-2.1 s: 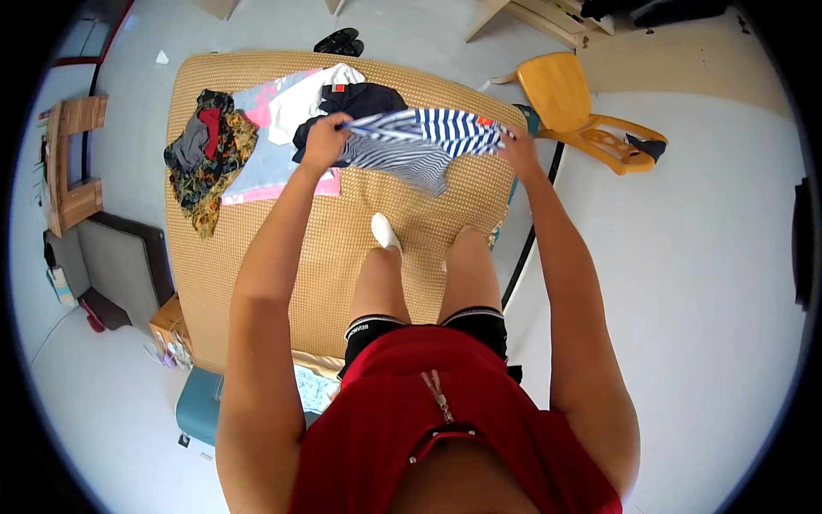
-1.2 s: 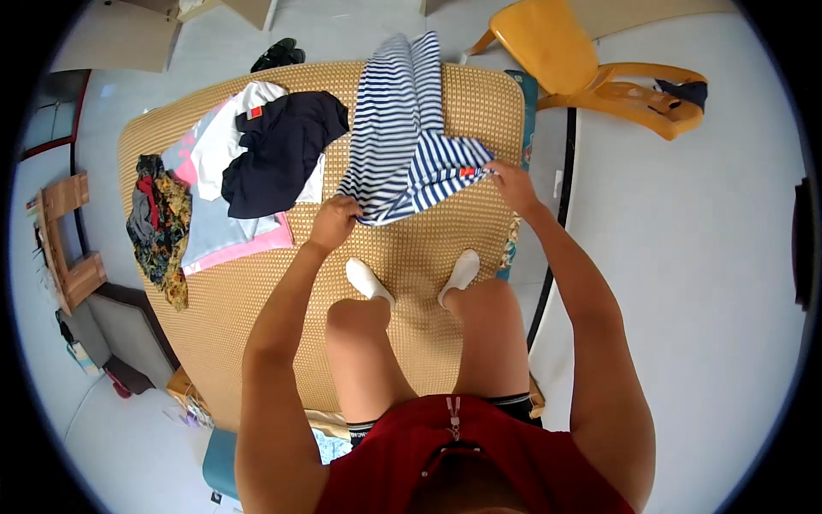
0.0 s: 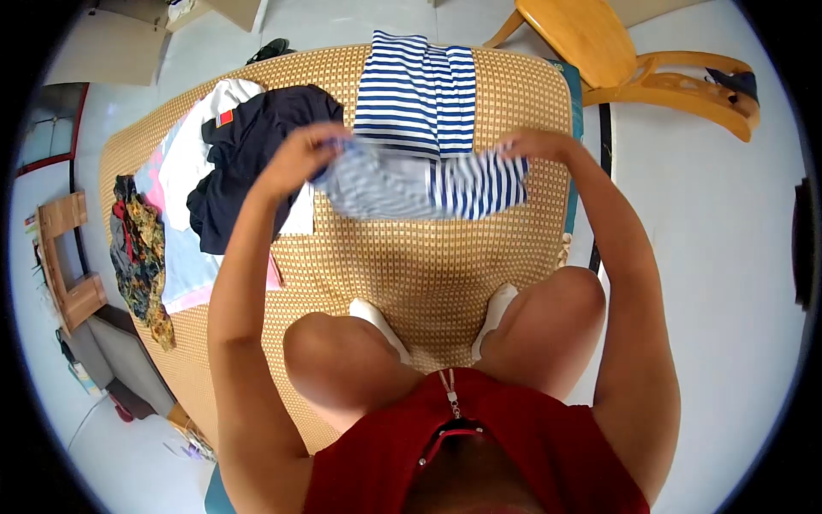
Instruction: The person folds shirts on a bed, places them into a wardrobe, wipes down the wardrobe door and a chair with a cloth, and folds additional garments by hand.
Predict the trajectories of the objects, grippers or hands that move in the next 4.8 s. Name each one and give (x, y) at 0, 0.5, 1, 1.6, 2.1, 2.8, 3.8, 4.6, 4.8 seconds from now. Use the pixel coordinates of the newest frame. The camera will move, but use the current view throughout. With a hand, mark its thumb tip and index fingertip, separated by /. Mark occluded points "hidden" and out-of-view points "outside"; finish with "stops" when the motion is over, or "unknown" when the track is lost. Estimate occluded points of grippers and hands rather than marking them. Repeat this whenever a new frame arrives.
blue and white striped shirt: (417, 144) (406, 115) (398, 116) stops
dark navy T-shirt: (254, 154) (254, 154) (251, 161) (240, 164) (269, 203) (281, 191) (402, 188) (424, 63) (418, 7)
left hand: (338, 153)/(347, 137) (376, 188)/(386, 151) (283, 182)/(275, 161) (207, 157)/(212, 155) (300, 239)/(295, 230) (269, 117)/(268, 102) (369, 144)/(364, 125) (252, 8)/(258, 1) outside
right hand: (501, 156)/(495, 154) (456, 175)/(426, 152) (462, 173)/(425, 155) (453, 194)/(424, 156) (348, 162)/(334, 141) (377, 29)/(384, 9) (505, 158)/(494, 144) outside unknown

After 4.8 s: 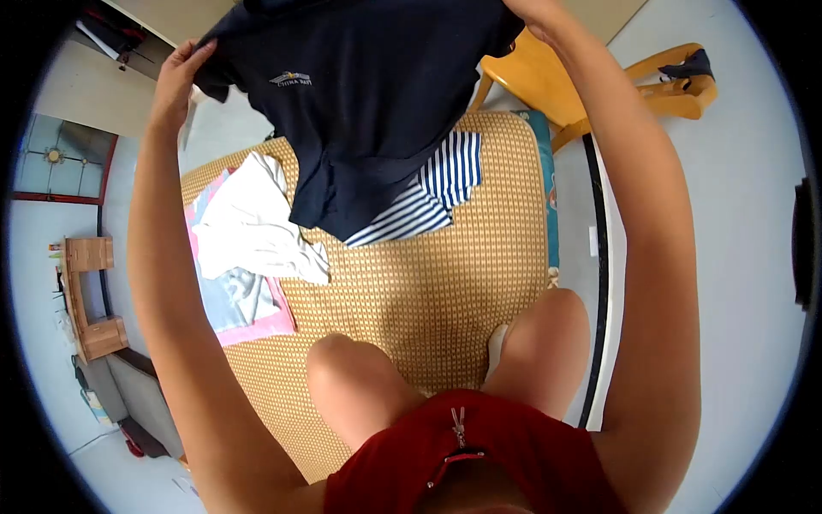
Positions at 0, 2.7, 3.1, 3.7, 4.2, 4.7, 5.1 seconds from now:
dark navy T-shirt: (366, 96) hidden (308, 70) (403, 216) (399, 184) (393, 163) (391, 155)

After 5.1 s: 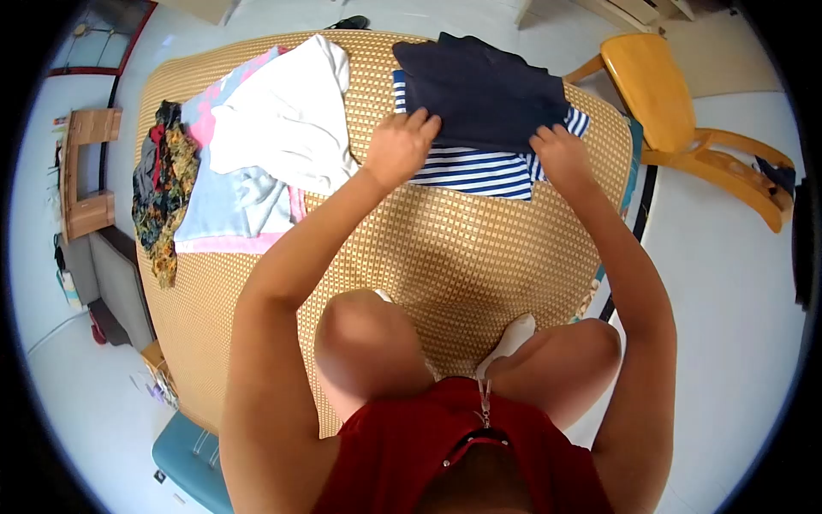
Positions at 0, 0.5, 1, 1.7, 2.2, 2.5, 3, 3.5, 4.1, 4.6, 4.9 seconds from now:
dark navy T-shirt: (482, 95) (480, 125) (525, 212) stops
white T-shirt: (289, 118) (286, 118) (292, 63) outside (471, 102) (470, 132) (474, 137) (478, 137) (484, 119) (543, 65) (580, 80)
left hand: (425, 136)/(434, 122) (339, 184)/(340, 164) outside unknown
right hand: (541, 150)/(539, 147) (528, 215)/(518, 208) (425, 115)/(430, 40) outside unknown

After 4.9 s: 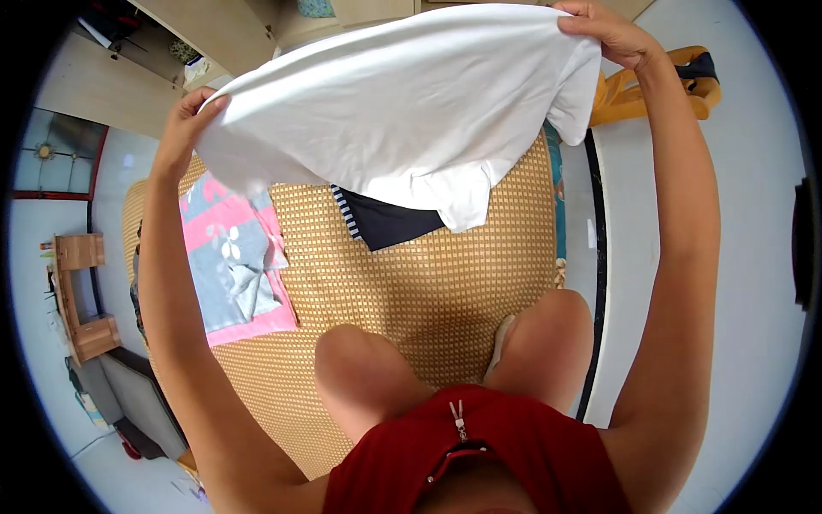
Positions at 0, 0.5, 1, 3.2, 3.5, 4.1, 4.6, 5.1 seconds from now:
white T-shirt: (405, 109) (411, 147) (421, 183) hidden hidden (417, 198) (396, 162) (395, 162)
left hand: (224, 98)/(225, 107) (322, 133)/(324, 129) (371, 127)/(371, 113) unknown
right hand: (558, 25)/(545, 26) (448, 81)/(441, 86) (398, 155)/(384, 125) unknown

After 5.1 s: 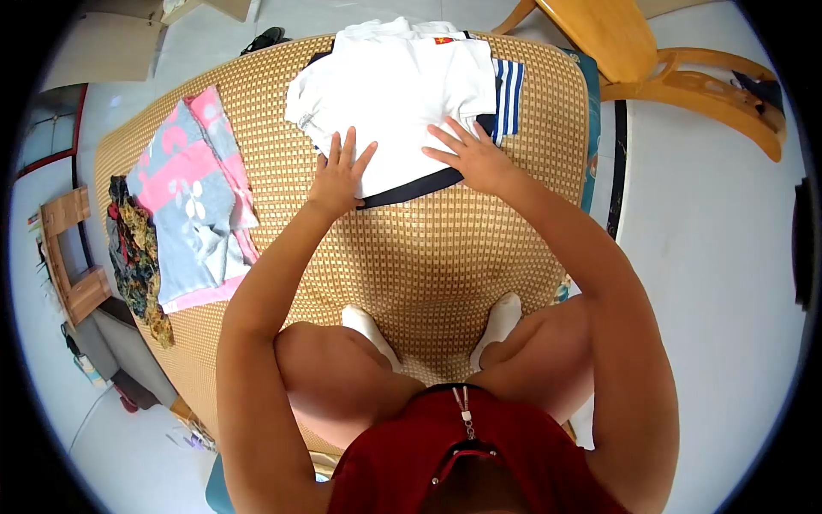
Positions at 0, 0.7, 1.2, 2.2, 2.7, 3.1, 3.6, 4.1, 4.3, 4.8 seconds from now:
blue and white striped shirt: (507, 98) (507, 98) (519, 167) hidden hidden hidden hidden hidden hidden hidden
white T-shirt: (392, 103) (387, 99) (410, 107) hidden hidden hidden hidden hidden hidden hidden
left hand: (359, 204)/(374, 143) (394, 209)/(398, 158) (355, 182)/(368, 163) unknown
right hand: (464, 174)/(427, 149) (453, 150)/(418, 132) (438, 187)/(432, 187) unknown

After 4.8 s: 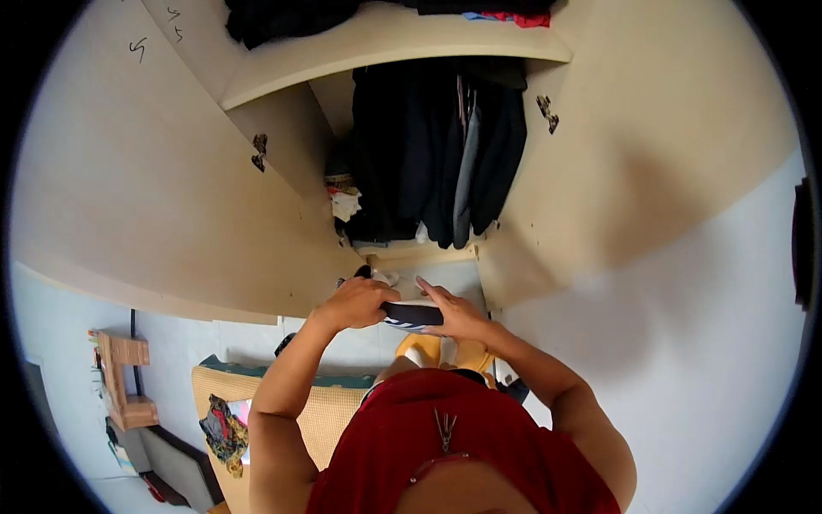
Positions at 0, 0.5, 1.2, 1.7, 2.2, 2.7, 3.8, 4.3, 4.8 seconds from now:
blue and white striped shirt: (406, 324) (372, 293) (385, 231) (393, 211) (363, 182) (352, 175) (341, 124) (330, 148) (293, 165)
dark navy T-shirt: (414, 314) (381, 253) (394, 284) (391, 254) (363, 227) (361, 218) (343, 143) (339, 169) (346, 167)
white T-shirt: (392, 283) (379, 225) hidden hidden (370, 240) (378, 244) (333, 199) (329, 211) (365, 216)
left hand: (377, 312)/(390, 305) (355, 220)/(374, 214) (373, 266)/(356, 223) (376, 240)/(350, 209) (319, 224)/(325, 204) (319, 203)/(335, 191) (295, 144)/(305, 118) (296, 158)/(307, 133) (291, 189)/(299, 163)
right hand: (427, 328)/(421, 280) (371, 286)/(368, 262) (397, 230)/(389, 231) (403, 204)/(395, 201) (372, 172)/(365, 176) (369, 135)/(356, 138) (346, 154)/(343, 146) (389, 165)/(396, 100) (428, 174)/(410, 144)

